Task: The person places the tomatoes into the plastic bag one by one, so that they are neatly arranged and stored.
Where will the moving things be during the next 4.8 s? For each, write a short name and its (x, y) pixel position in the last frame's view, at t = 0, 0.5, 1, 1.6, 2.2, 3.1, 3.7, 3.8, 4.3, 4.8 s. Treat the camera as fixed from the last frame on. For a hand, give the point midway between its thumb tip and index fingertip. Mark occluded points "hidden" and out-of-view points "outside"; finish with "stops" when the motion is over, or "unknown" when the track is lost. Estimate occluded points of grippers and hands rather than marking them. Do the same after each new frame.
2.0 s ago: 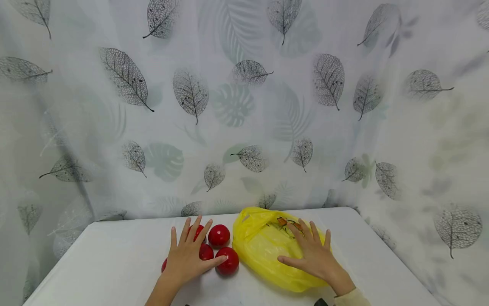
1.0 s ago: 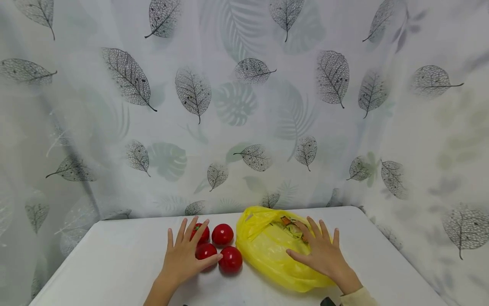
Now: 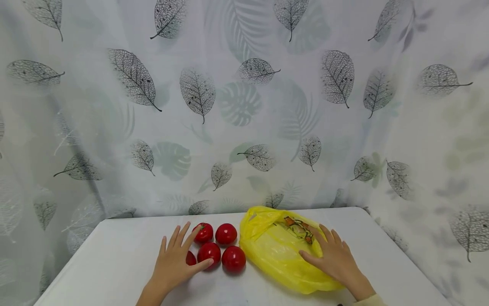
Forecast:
red tomato: (187, 262) (187, 262) (187, 262) (187, 262) (187, 262) (190, 268) (194, 266) (194, 264) (197, 260) (204, 256)
left hand: (208, 243) (203, 250) (200, 256) (196, 259) (197, 261) (197, 266) (199, 261) (199, 260) (202, 255) (207, 251)
right hand: (307, 241) (314, 245) (324, 242) (329, 239) (329, 239) (331, 243) stops

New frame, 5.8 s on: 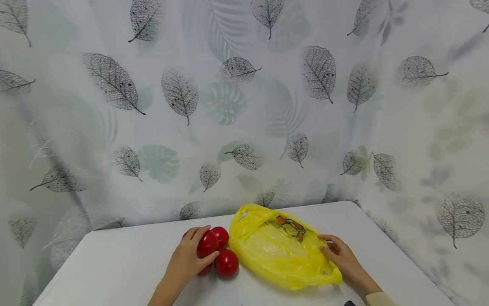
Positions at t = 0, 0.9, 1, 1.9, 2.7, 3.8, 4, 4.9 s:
red tomato: (207, 244) (225, 241) (226, 241) (246, 237) (263, 240) (280, 246) (283, 246) (289, 247)
left hand: (216, 240) (234, 239) (236, 239) (256, 234) (273, 239) (289, 247) (292, 247) (299, 247)

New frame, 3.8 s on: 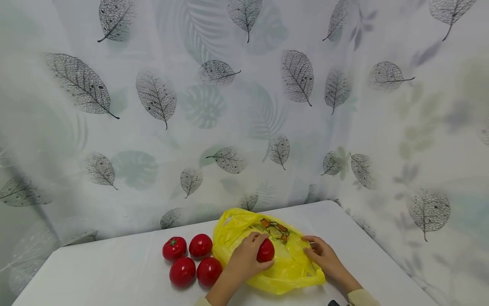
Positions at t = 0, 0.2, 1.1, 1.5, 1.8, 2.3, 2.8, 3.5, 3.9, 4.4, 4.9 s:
red tomato: (264, 250) (267, 250) (273, 250) (280, 251) stops
left hand: (273, 250) (276, 250) (283, 249) (289, 251) (291, 251) (291, 250) (289, 250) (284, 241) (278, 240) (270, 238) (260, 238)

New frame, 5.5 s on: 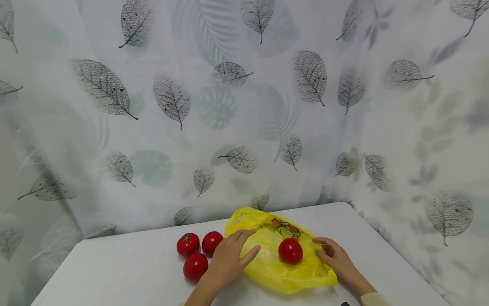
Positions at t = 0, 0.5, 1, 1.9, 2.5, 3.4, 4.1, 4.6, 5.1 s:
left hand: (260, 240) (251, 244) (239, 250) (220, 257) (209, 260) (207, 267) (208, 266) (208, 262) (210, 259)

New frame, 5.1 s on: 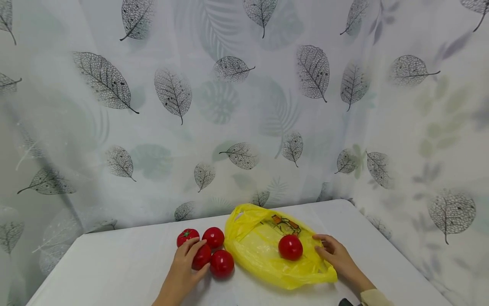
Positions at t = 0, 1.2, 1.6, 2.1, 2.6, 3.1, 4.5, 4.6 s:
red tomato: (200, 257) (216, 249) (225, 245) (239, 242) (249, 241) (261, 245) (272, 266) (273, 267)
left hand: (210, 254) (225, 247) (236, 246) (249, 241) (259, 242) (271, 246) (283, 269) (284, 269)

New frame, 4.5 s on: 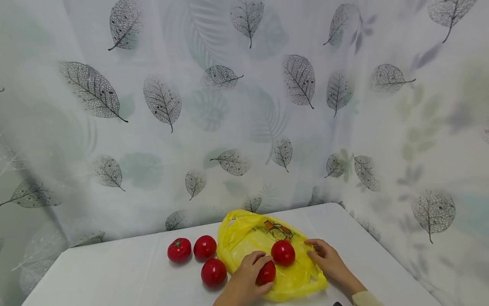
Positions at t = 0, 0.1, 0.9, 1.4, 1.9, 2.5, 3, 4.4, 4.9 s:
left hand: (276, 274) (276, 275) (276, 274) (276, 273) (272, 269) (260, 264) (237, 263) (223, 273) (223, 266)

